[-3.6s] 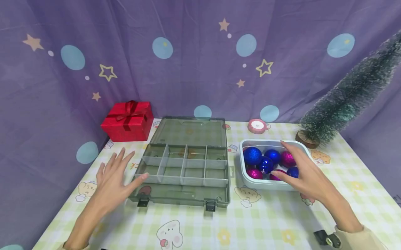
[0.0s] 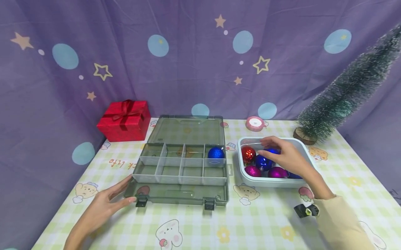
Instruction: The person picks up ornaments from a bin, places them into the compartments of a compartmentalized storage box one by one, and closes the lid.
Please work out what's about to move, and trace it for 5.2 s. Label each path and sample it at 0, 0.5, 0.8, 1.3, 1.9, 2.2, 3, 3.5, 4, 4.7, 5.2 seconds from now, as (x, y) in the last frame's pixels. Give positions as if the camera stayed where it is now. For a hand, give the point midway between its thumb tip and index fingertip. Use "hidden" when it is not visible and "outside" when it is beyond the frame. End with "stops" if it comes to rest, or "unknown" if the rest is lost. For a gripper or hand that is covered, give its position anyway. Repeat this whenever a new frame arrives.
shiny dark blue ornament ball: (263, 162) (263, 162) (263, 160) (263, 160) (263, 161) (262, 160) (249, 148) (231, 145) (216, 145) (200, 146) (192, 155)
right hand: (255, 147) (261, 158) (260, 161) (259, 162) (257, 161) (257, 159) (247, 147) (229, 144) (212, 144) (195, 145) (198, 144)

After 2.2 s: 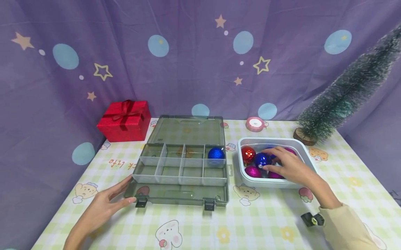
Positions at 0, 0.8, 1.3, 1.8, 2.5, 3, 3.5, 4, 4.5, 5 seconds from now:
shiny dark blue ornament ball: (263, 160) (249, 148) (232, 146) (216, 145) (200, 146) (192, 155) stops
right hand: (257, 160) (247, 148) (229, 144) (212, 144) (195, 145) (198, 145) (225, 142) (245, 143) (247, 150) (243, 153)

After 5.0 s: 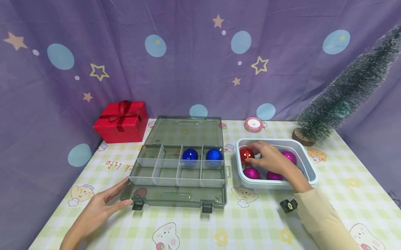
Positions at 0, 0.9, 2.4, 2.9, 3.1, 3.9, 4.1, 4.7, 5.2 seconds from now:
shiny red ornament ball: (246, 155) (247, 154) (228, 143) (213, 142) (206, 142) (185, 142) (180, 142) (175, 143) (172, 155)
right hand: (241, 154) (241, 154) (225, 142) (209, 141) (203, 141) (181, 141) (176, 140) (170, 140) (173, 140)

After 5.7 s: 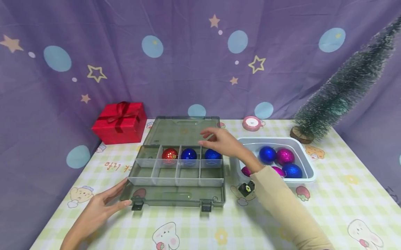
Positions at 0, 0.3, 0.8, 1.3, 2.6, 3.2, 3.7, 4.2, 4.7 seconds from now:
satin blue ornament ball: (267, 154) (267, 154) (267, 154) (267, 154) (260, 155) (256, 153) (250, 145) (235, 141) (219, 139)
right hand: (194, 139) (211, 139) (241, 143) (263, 147) (255, 153) (251, 152) (246, 145) (231, 141) (216, 139)

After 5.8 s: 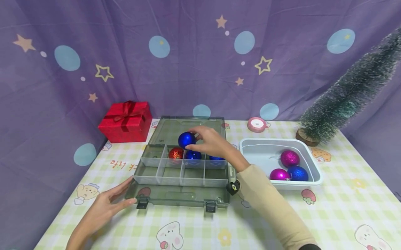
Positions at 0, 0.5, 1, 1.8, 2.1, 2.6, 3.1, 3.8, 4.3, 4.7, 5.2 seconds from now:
satin blue ornament ball: (187, 140) (174, 142) (165, 143) (158, 145) (156, 154) stops
right hand: (182, 140) (169, 141) (160, 142) (152, 143) (153, 145) (162, 146) (185, 149) (231, 151) (248, 157) (251, 164) (250, 170)

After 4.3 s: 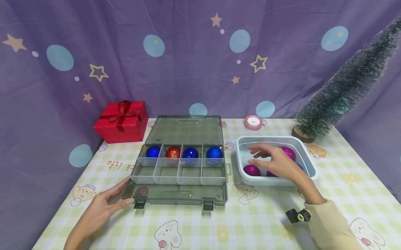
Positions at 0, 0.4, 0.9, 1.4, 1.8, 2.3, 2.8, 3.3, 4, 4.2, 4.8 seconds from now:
magenta glitter ornament ball: (251, 171) (251, 171) (251, 171) (251, 170) (250, 169) (252, 162) (251, 153) (245, 151) (222, 154) (217, 155) (215, 160)
right hand: (244, 155) (247, 162) (247, 168) (245, 171) (245, 169) (248, 160) (249, 151) (242, 149) (219, 151) (215, 153) (212, 155)

